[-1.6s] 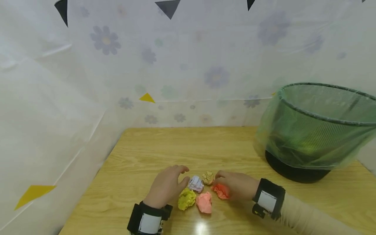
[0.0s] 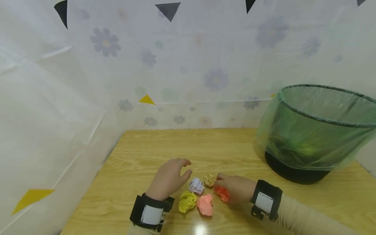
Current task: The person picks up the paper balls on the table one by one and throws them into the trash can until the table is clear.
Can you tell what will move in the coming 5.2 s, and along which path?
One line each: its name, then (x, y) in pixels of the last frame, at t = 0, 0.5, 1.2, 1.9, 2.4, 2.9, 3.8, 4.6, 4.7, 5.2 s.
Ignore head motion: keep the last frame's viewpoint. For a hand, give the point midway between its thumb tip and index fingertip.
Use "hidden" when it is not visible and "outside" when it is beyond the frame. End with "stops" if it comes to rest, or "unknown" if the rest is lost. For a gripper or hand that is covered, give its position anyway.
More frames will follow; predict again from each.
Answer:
orange-red crumpled paper ball: (223, 193) (224, 190) (229, 186) (232, 180) (235, 176) (236, 173) (240, 166) (246, 156) (246, 156) (249, 152)
right hand: (223, 197) (223, 194) (227, 189) (229, 183) (235, 179) (235, 177) (238, 169) (244, 160) (244, 159) (248, 156)

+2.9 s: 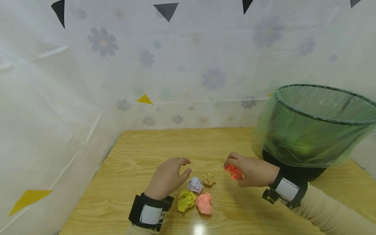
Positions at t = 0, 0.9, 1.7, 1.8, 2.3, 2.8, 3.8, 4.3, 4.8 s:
orange-red crumpled paper ball: (234, 172) (238, 164) (244, 155) (244, 154) (247, 151) (250, 148) (259, 140) (263, 136) hidden
right hand: (233, 175) (236, 167) (242, 158) (242, 157) (246, 154) (248, 152) (255, 143) (260, 138) unknown

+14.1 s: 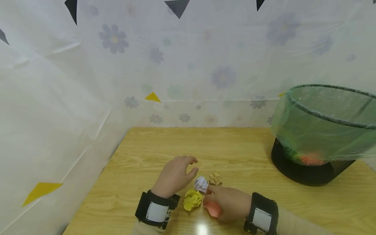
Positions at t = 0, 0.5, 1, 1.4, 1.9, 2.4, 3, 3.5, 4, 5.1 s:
pink crumpled paper ball: (213, 208) (215, 209) (219, 203) (223, 199) (229, 193) (239, 183) (249, 174) (254, 169) (262, 162) (276, 153)
right hand: (212, 212) (214, 213) (217, 206) (220, 202) (223, 197) (236, 187) (245, 178) (249, 173) (257, 167) (270, 156)

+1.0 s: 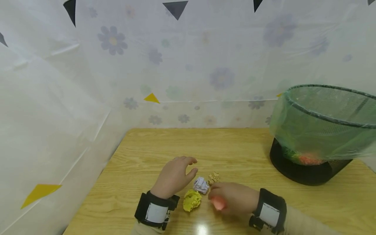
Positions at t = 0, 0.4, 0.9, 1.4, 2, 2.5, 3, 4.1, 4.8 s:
pink crumpled paper ball: (219, 203) (222, 199) (228, 193) (238, 183) (248, 174) (253, 169) (261, 162) (274, 153) (280, 147)
right hand: (216, 206) (219, 202) (223, 197) (235, 187) (243, 178) (248, 173) (256, 166) (269, 156) (275, 152)

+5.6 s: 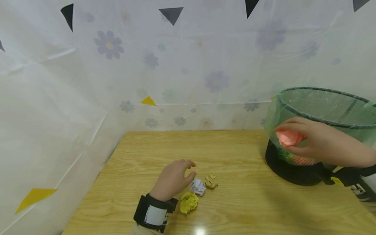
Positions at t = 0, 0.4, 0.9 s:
pink crumpled paper ball: (289, 137) (296, 131) hidden
right hand: (283, 142) (290, 137) unknown

